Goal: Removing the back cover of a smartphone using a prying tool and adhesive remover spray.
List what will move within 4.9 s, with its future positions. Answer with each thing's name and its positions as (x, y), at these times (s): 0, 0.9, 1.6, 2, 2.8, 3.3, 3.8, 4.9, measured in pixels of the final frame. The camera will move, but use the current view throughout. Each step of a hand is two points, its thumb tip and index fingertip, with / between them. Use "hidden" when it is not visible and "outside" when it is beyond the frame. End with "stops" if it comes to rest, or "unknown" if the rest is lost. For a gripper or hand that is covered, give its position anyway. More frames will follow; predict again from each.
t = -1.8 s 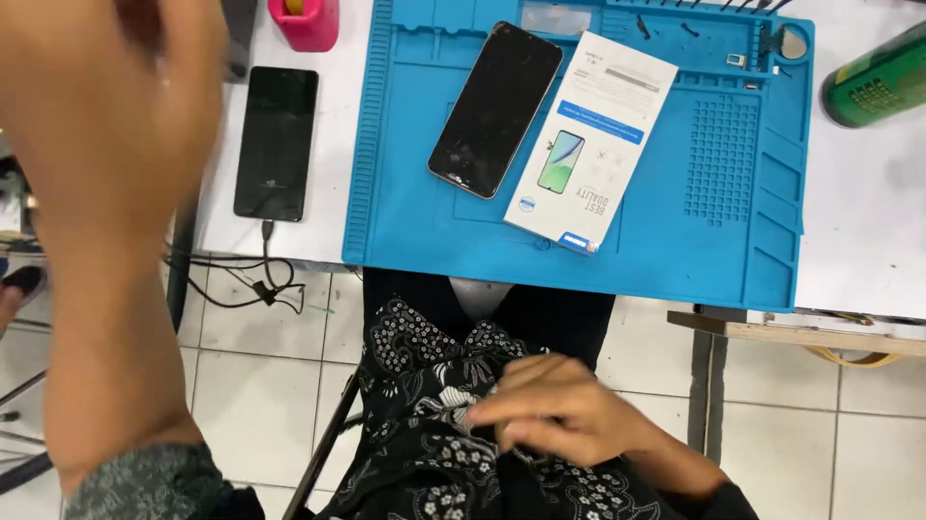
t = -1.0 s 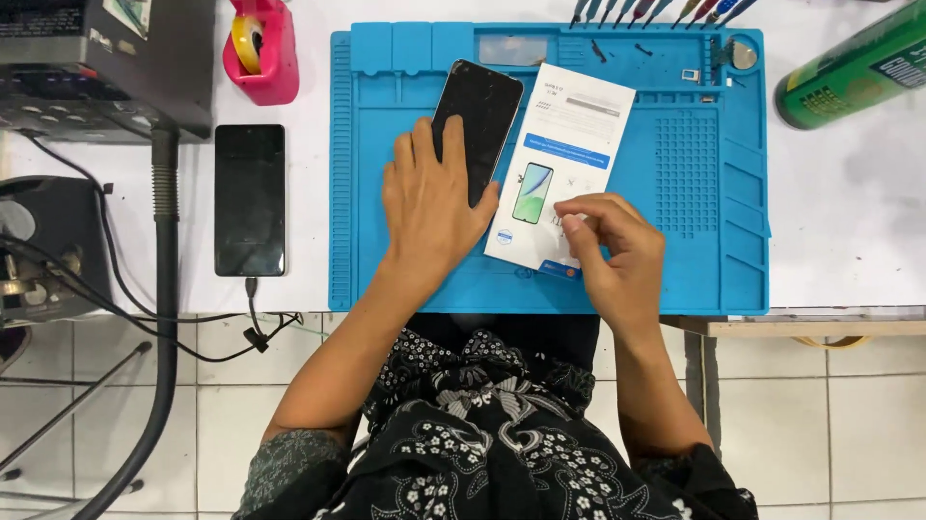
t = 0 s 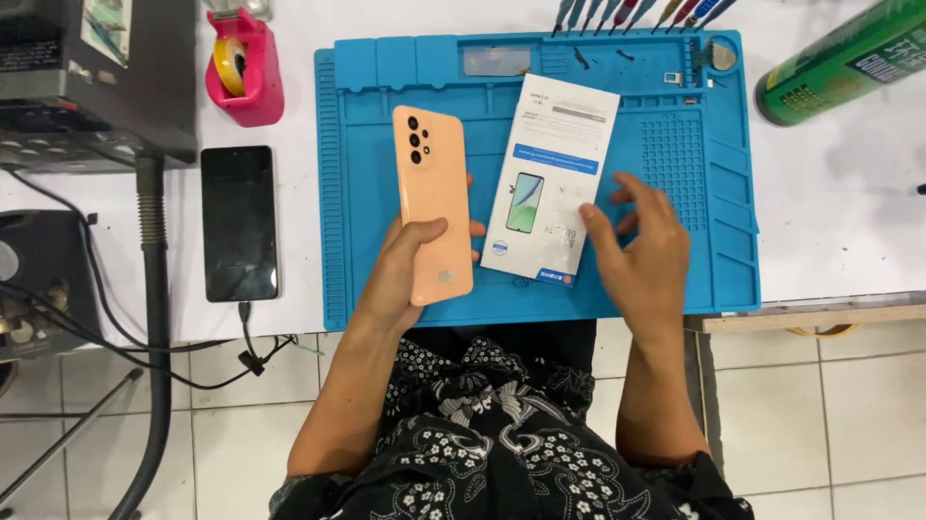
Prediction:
peach smartphone: (433, 204) (522, 226) (476, 205) (489, 195) (526, 199) (453, 208) (445, 228) (449, 234)
white product box: (550, 179) (631, 196) stops
left hand: (446, 211)/(469, 177) (510, 206)/(557, 208) (505, 223)/(430, 146) (467, 219)/(436, 155) (555, 309)/(533, 209) (437, 227)/(417, 212) (423, 198)/(412, 166) (426, 217)/(419, 180)
right hand: (588, 205)/(620, 179) (674, 211)/(701, 183) (518, 224)/(492, 187) (515, 214)/(517, 164) (535, 210)/(505, 182) (545, 268)/(504, 221) (660, 217)/(650, 204) (705, 102)/(724, 98)

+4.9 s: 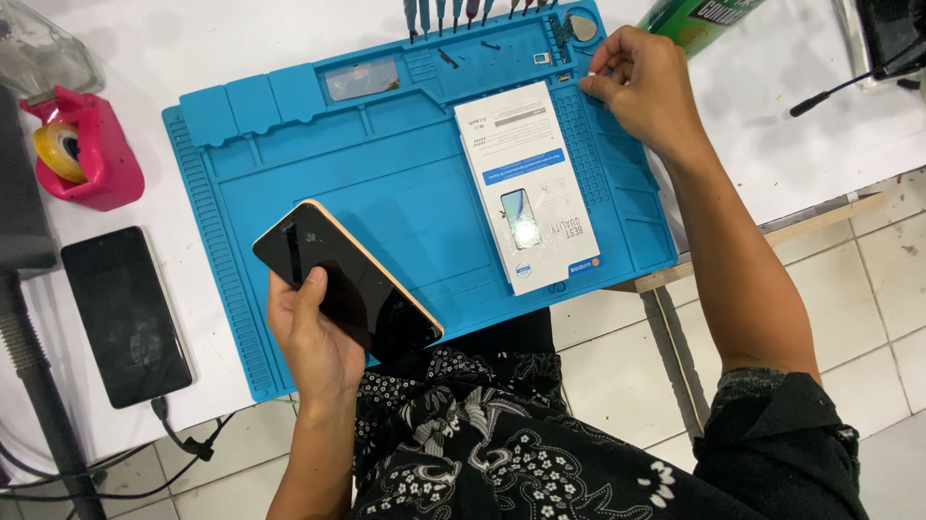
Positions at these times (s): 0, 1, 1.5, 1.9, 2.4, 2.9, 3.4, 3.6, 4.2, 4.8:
peach smartphone: (349, 282) (336, 260) (325, 258) (312, 254) (319, 271) (332, 282) (322, 259) (320, 260) (326, 263) (331, 255)
SIM ejector pin: (590, 77) (435, 289) (434, 289) (426, 287) (524, 153) hidden hidden hidden hidden hidden
left hand: (318, 270)/(305, 232) (310, 235)/(312, 217) (303, 237)/(295, 219) (294, 238)/(268, 206) (305, 252)/(272, 219) (323, 266)/(277, 231) (313, 266)/(272, 231) (314, 267)/(275, 236) (328, 263)/(283, 233) (323, 259)/(284, 223)
right hand: (578, 80)/(593, 74) (428, 298)/(451, 283) (427, 294)/(450, 283) (420, 292)/(436, 288) (512, 144)/(540, 151) (556, 25)/(567, 25) (461, 223)/(451, 223) (422, 272)/(402, 264) (427, 277)/(431, 279) (415, 273)/(380, 256)

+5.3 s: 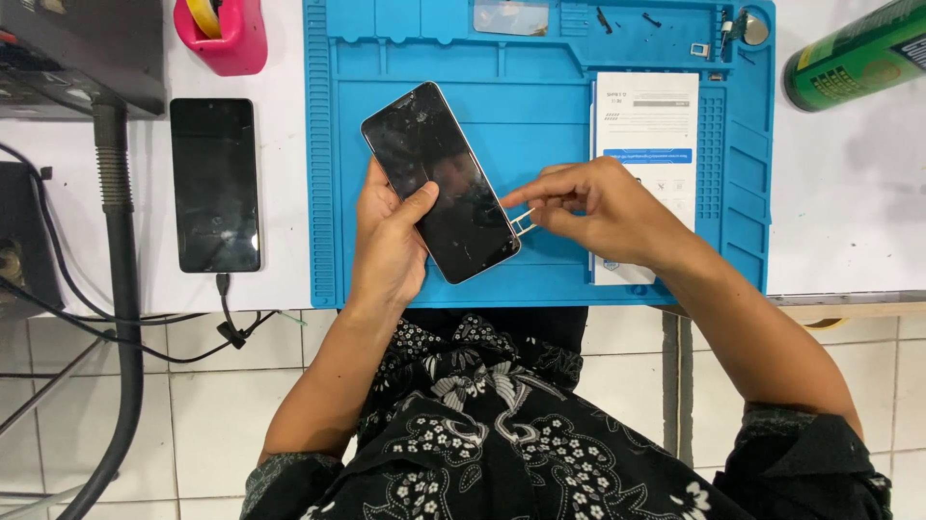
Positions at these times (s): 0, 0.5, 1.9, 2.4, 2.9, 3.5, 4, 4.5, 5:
peach smartphone: (440, 183) (441, 184) (474, 163) (463, 163) (455, 174) (454, 180) (452, 201) (448, 206) (446, 221)
SIM card tray: (524, 222) (549, 105) (527, 66) stops
left hand: (434, 182)/(413, 136) (429, 182)/(413, 136) (473, 139)/(454, 93) (474, 140)/(446, 85) (462, 152)/(429, 101) (468, 160)/(442, 116) (460, 183)/(449, 152) (456, 189)/(445, 147) (444, 195)/(437, 147)
right hand: (540, 216)/(508, 204) (571, 89)/(555, 89) (542, 272)/(523, 250) (539, 268)/(515, 256) (524, 267)/(499, 254) (528, 254)/(507, 258) (499, 254)/(482, 252) (490, 233)/(490, 264) (778, 41)/(764, 22)

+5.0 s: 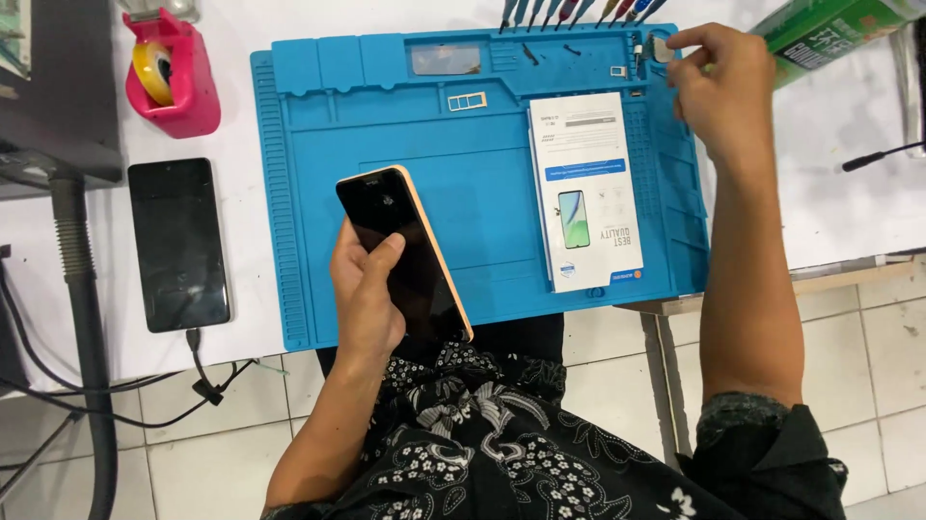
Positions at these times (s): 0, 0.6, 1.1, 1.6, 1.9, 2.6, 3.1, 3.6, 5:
peach smartphone: (405, 256) (393, 246) (364, 220) (344, 238) (345, 237) (340, 244) (335, 258) (333, 272) (337, 249)
thin metal prying pick: (661, 49) (572, 160) (491, 260) (485, 265) (485, 267) (484, 270) (476, 261) (481, 279) hidden
left hand: (400, 232)/(388, 188) (380, 228)/(374, 197) (367, 214)/(322, 183) (354, 240)/(271, 208) (352, 238)/(274, 204) (350, 247)/(262, 217) (331, 260)/(242, 241) (324, 278)/(268, 251) (322, 241)/(311, 238)
right hand: (679, 63)/(664, 49) (670, 45)/(686, 45) (491, 262)/(493, 260) (484, 265)/(475, 259) (480, 266)/(474, 260) (482, 269)/(475, 263) (473, 257)/(469, 255) (479, 271)/(472, 271) (453, 275)/(446, 269)

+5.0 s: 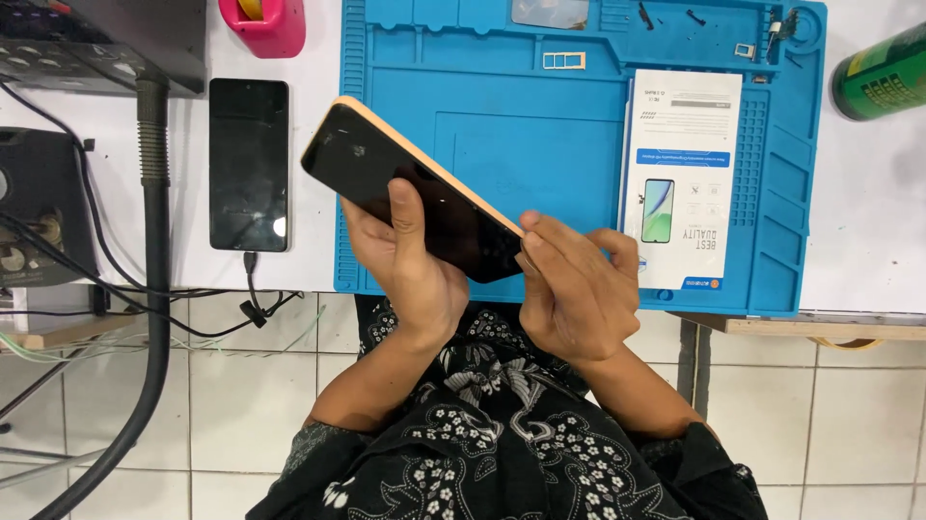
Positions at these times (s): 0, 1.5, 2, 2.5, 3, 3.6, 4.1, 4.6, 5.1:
peach smartphone: (417, 194) (415, 217) (431, 208) (430, 222) (435, 207) (436, 182) (455, 230) (461, 217) (478, 188)
thin metal prying pick: hidden hidden (537, 225) hidden hidden hidden (589, 226) (589, 231) (616, 204)
left hand: (405, 182)/(392, 177) (430, 206)/(360, 172) (448, 202)/(381, 165) (453, 218)/(400, 190) (455, 197)/(423, 182) (452, 172)/(419, 149) (421, 175)/(500, 158) (446, 166)/(542, 125) (444, 132)/(507, 96)
right hand: (527, 245)/(522, 236) (526, 231)/(518, 227) (535, 221)/(528, 222) (531, 222)/(522, 217) (528, 212)/(522, 205) (521, 206)/(522, 193) (608, 225)/(586, 205) (597, 232)/(605, 225) (621, 202)/(612, 206)

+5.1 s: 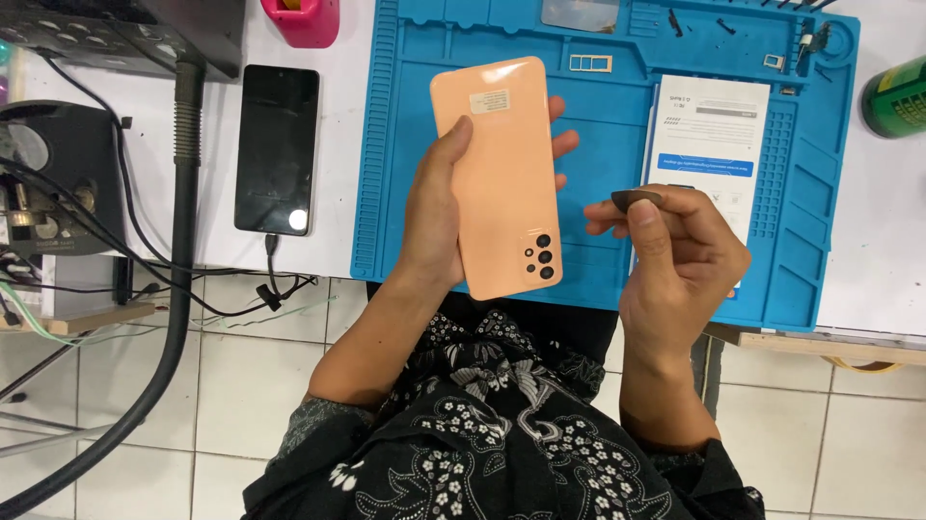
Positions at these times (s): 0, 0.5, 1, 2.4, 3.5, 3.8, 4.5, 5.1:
peach smartphone: (499, 178) (513, 230) (515, 237) (510, 244) (510, 259) (508, 246) (512, 210) (517, 213)
thin metal prying pick: (635, 201) (609, 201) (599, 220) (594, 218) (586, 214) (593, 208) (587, 188) (589, 197)
left hand: (470, 120)/(533, 89) (512, 199)/(498, 164) (517, 223)/(495, 180) (523, 216)/(506, 173) (524, 232)/(508, 198) (518, 224)/(506, 189) (527, 196)/(497, 182) (534, 206)/(504, 191)
right hand: (641, 198)/(631, 203) (615, 198)/(611, 204) (608, 216)/(608, 211) (599, 205)/(574, 219) (586, 209)/(573, 246) (574, 214)/(573, 231) (582, 184)/(572, 216) (585, 200)/(578, 216)

